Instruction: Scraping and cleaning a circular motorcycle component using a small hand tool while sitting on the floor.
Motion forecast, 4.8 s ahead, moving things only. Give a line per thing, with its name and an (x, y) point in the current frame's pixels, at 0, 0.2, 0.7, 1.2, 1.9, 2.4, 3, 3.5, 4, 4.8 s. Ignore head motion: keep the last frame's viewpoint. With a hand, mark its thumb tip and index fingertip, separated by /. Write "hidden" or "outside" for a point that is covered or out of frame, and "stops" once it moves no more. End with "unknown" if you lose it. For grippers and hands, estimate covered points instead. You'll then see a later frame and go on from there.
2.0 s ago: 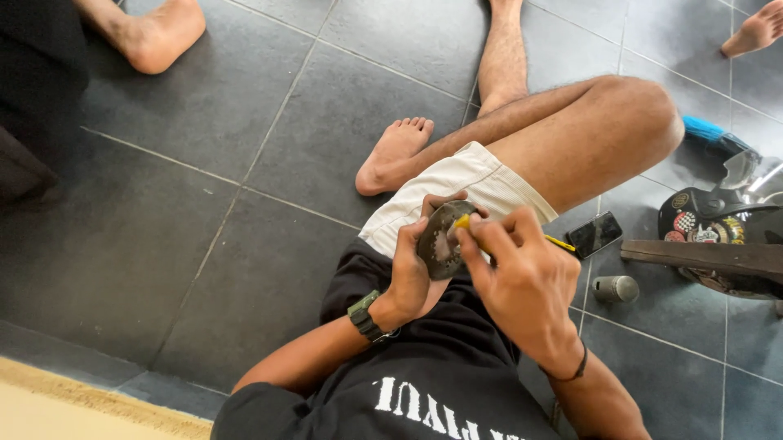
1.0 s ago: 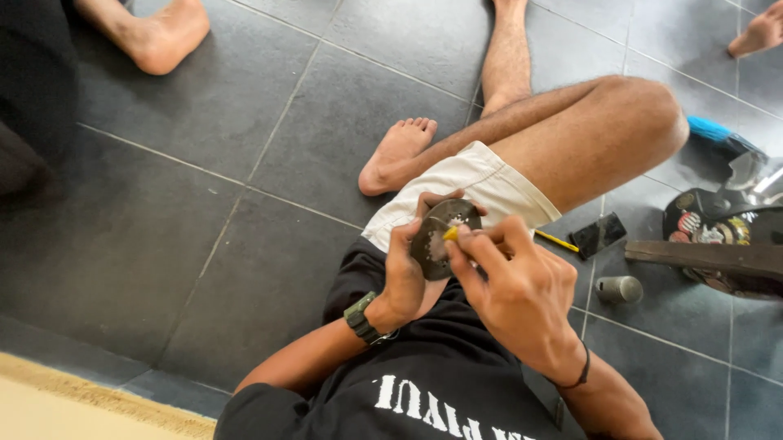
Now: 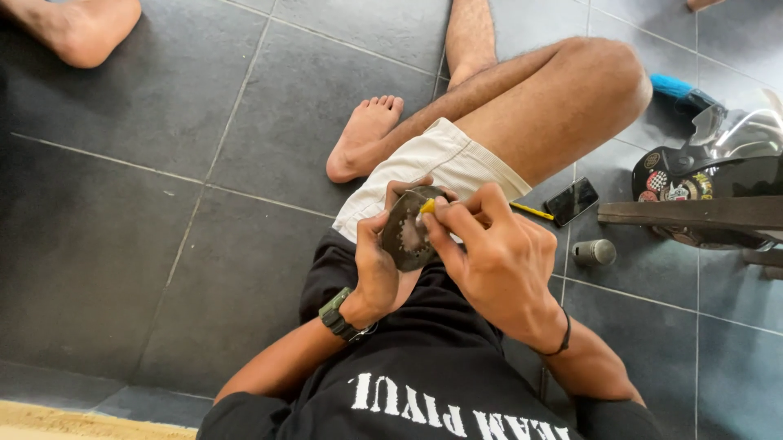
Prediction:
round dark metal clutch plate: (412, 227) (412, 227) (411, 227) (398, 228) (391, 232) (388, 234) (385, 233) stops
yellow utility knife: (440, 210) (438, 212) (440, 210) (418, 215) (415, 216) (410, 221) (406, 231) (405, 226) (407, 224) (404, 236)
left hand: (389, 211)/(422, 190) (388, 210)/(426, 187) (388, 209)/(425, 189) (370, 210)/(410, 180) (361, 217)/(402, 184) (357, 219)/(397, 186) (352, 220)/(395, 186) (351, 217)/(394, 185) stops
right hand: (430, 210)/(441, 215) (425, 213)/(442, 215) (426, 209)/(438, 213) (407, 215)/(426, 224) (401, 221)/(416, 220) (396, 222)/(414, 227) (391, 241)/(399, 230) (395, 226)/(404, 225) (392, 227)/(400, 219) (386, 238)/(395, 233)

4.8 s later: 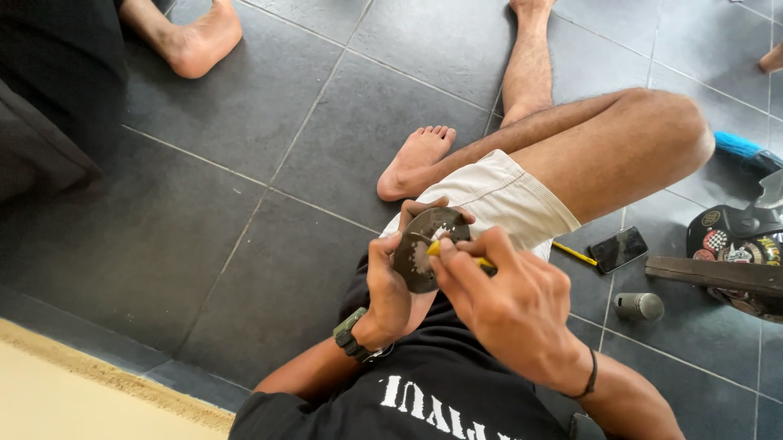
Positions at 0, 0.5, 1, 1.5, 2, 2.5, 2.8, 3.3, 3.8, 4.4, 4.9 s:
yellow utility knife: (453, 253) (451, 250) (457, 238) (458, 242) (451, 257) (448, 261) (456, 241) (463, 234) (466, 231) (452, 246) (457, 237)
left hand: (401, 228)/(444, 207) (402, 229)/(449, 204) (402, 230)/(445, 205) (403, 231)/(444, 209) (404, 232)/(443, 211) (384, 218)/(445, 204) (365, 217)/(444, 204) (368, 220)/(443, 202) (367, 222)/(430, 214) (359, 220)/(435, 208) (361, 220)/(438, 213)
right hand: (436, 252)/(445, 249) (431, 256)/(449, 257) (440, 241)/(453, 239) (442, 238)/(453, 242) (445, 255)/(442, 252) (437, 258)/(438, 257) (445, 241)/(447, 239) (445, 234)/(456, 235) (445, 235)/(461, 224) (437, 255)/(443, 240) (440, 243)/(454, 239)

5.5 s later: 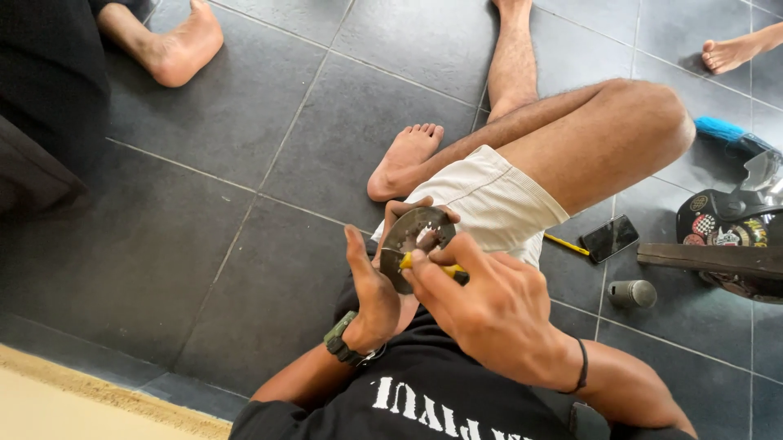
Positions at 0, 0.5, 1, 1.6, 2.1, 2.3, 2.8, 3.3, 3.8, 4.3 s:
round dark metal clutch plate: (417, 248) (446, 254) (468, 261) (465, 266) (517, 251) (486, 252) (450, 237) (454, 224) (457, 230) (452, 236)
yellow utility knife: (428, 264) (520, 245) (525, 263) (529, 276) (553, 288) (528, 281) (514, 256) (521, 245) (499, 224) (488, 225)
left hand: (347, 221)/(429, 202) (436, 225)/(468, 209) (473, 245)/(487, 232) (480, 243)/(472, 255) (448, 226)/(462, 220) (420, 234)/(498, 201) (396, 210)/(471, 182) (413, 211)/(462, 173) (423, 210)/(466, 185) (426, 215)/(461, 194)
right hand: (420, 265)/(416, 260) (511, 249)/(513, 218) (498, 253)/(508, 254) (497, 262)/(503, 264) (569, 252)/(563, 263) (530, 248)/(524, 245) (495, 243)/(490, 242) (501, 240)/(515, 223) (475, 218)/(487, 209) (474, 225)/(481, 217)

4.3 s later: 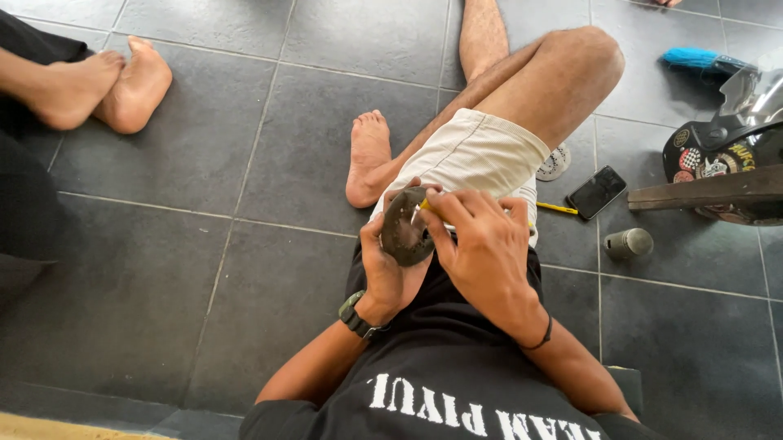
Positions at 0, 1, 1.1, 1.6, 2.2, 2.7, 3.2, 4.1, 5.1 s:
yellow utility knife: (437, 209) (433, 223) (445, 212) (443, 216) (431, 222) (428, 223) (431, 226) (438, 214) (432, 219)
left hand: (378, 212)/(411, 183) (387, 196)/(418, 181) (388, 199)/(414, 191) (387, 204)/(411, 193) (386, 207)/(408, 200) (391, 211)/(407, 201) stops
right hand: (422, 212)/(428, 203) (407, 220)/(423, 218) (420, 203)/(437, 200) (415, 202)/(434, 205) (402, 213)/(427, 219) (400, 214)/(424, 220) (401, 219)/(426, 225) (410, 201)/(432, 210) (401, 216)/(424, 216)

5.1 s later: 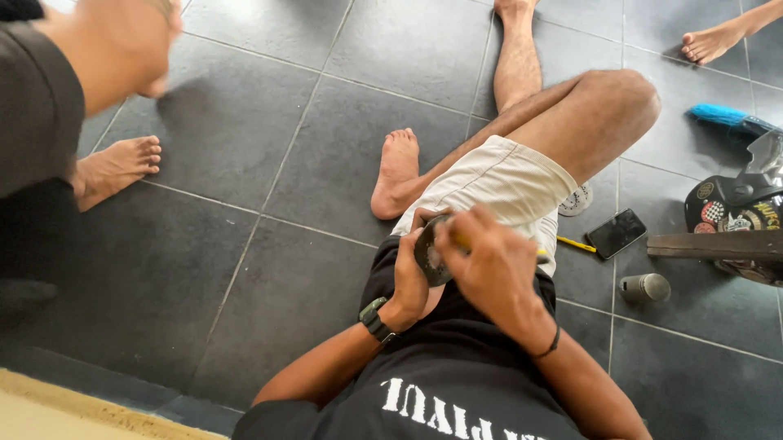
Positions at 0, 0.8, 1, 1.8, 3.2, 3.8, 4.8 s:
left hand: (422, 227)/(440, 222) (424, 231)/(444, 225) (420, 230)/(437, 224) (417, 231)/(435, 223) (419, 225)/(438, 228) (419, 234)/(441, 225) (426, 224)/(449, 241)
right hand: (434, 231)/(456, 233) (436, 227)/(459, 234) (427, 237)/(455, 246) (431, 230)/(454, 236) (428, 241)/(453, 251) (427, 239)/(453, 242) (441, 235)/(464, 241)

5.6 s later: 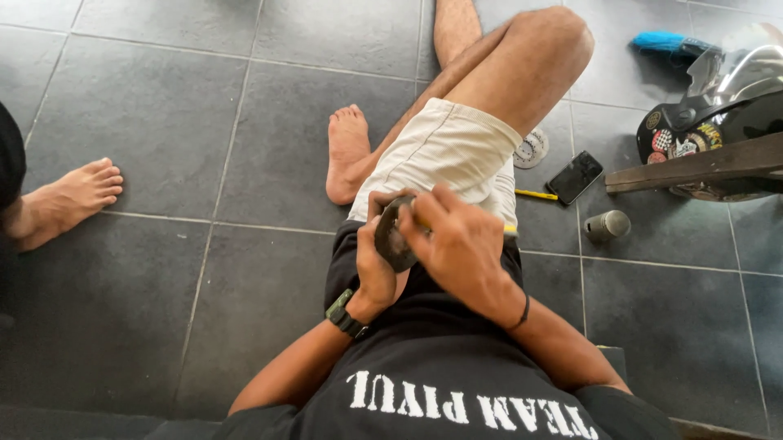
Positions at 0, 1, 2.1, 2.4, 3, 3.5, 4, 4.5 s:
round dark metal clutch plate: (399, 232) (435, 219) (468, 227) (475, 222) (462, 210) (453, 207) (468, 201) (481, 201)
yellow utility knife: (434, 220) (498, 226) (547, 221) (607, 178) (566, 192) (544, 213) (539, 229) (533, 225)
left hand: (377, 215)/(397, 204) (414, 207)/(437, 197) (447, 203)/(470, 201) (439, 195)/(483, 182) (434, 188)/(467, 166) (420, 190)/(457, 163) (443, 185)/(474, 157) (462, 179)/(492, 157)
right hand: (395, 217)/(419, 224) (432, 217)/(449, 227) (489, 199)/(506, 213) (595, 158)/(612, 155) (554, 181)/(592, 166) (528, 201)/(536, 204) (533, 223)/(531, 210) (514, 223)/(524, 204)

